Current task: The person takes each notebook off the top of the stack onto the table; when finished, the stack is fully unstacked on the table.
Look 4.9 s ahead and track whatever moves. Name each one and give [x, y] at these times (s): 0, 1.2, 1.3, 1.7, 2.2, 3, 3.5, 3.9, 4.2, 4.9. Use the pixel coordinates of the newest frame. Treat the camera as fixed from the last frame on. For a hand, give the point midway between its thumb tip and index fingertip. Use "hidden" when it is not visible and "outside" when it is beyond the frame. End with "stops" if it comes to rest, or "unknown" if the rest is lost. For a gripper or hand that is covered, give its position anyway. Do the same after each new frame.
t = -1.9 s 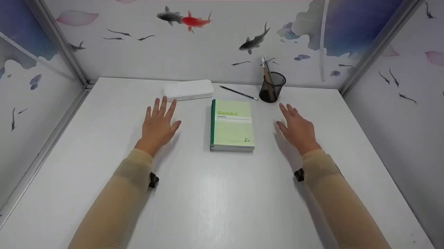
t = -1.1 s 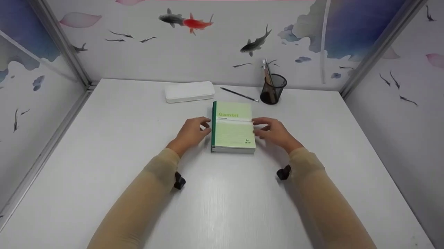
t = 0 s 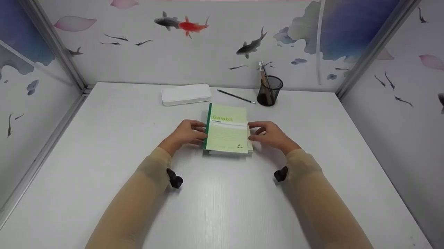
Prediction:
green notebook: [228, 128] [191, 125] [186, 125] [183, 132] [182, 134] stops
left hand: [211, 131] [174, 130] [169, 131] [166, 135] [167, 140] [183, 133] [207, 131] [214, 133] [213, 134] [207, 134]

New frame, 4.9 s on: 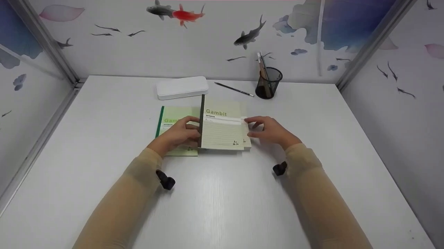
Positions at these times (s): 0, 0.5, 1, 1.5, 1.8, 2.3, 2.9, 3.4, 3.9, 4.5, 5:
beige notebook: [221, 122] [207, 122] [164, 119] [128, 128] [126, 128] [127, 131] stops
left hand: [204, 129] [187, 128] [144, 128] [107, 136] [105, 135] [109, 140] [109, 140] [144, 129] [186, 129] [213, 130] [213, 130]

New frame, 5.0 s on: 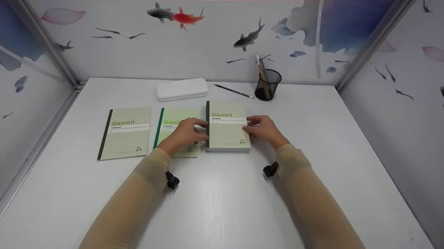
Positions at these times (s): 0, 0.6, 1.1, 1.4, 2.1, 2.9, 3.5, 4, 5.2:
beige notebook: [228, 124] [232, 126] [238, 126] [248, 126] [279, 128] [277, 130] stops
right hand: [248, 124] [252, 127] [259, 127] [270, 126] [300, 127] [297, 132] [286, 129] [255, 128] [249, 125]

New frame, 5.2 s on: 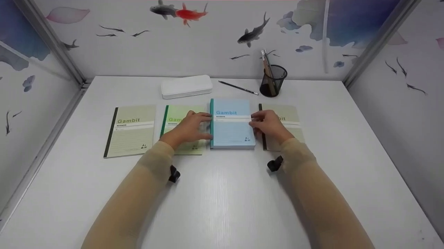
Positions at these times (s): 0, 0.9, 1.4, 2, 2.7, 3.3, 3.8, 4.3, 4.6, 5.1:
blue notebook: [232, 122] [245, 123] [279, 128] [320, 128] [334, 130] [330, 132] stops
right hand: [254, 121] [267, 120] [302, 123] [341, 127] [355, 126] [350, 133] [339, 129] [294, 125] [272, 124] [260, 118]

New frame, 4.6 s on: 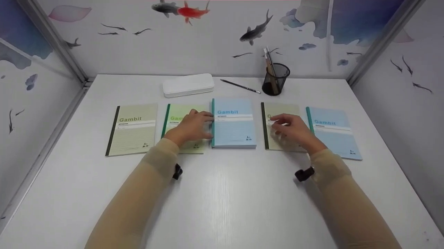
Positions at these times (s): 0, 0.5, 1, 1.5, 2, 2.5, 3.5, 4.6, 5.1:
blue notebook: [234, 122] [234, 122] [234, 122] [234, 122] [236, 121] [242, 127] [243, 172] [240, 184] [240, 184]
right hand: [274, 123] [262, 117] [253, 117] [253, 119] [257, 117] [264, 121] [267, 164] [263, 178] [263, 177]

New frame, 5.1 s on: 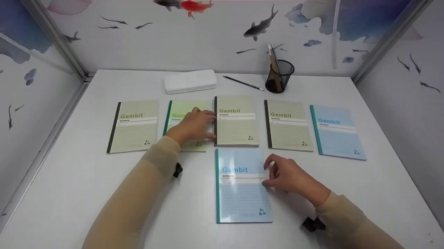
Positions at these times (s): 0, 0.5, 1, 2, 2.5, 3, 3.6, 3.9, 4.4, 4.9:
beige notebook: [236, 120] [236, 120] [236, 120] [237, 121] [241, 122] [253, 128] [280, 150] [292, 161] [304, 181] [301, 187]
right hand: [266, 176] [262, 141] [258, 122] [257, 118] [264, 116] [278, 123] [303, 143] [315, 153] [326, 170] [323, 180]

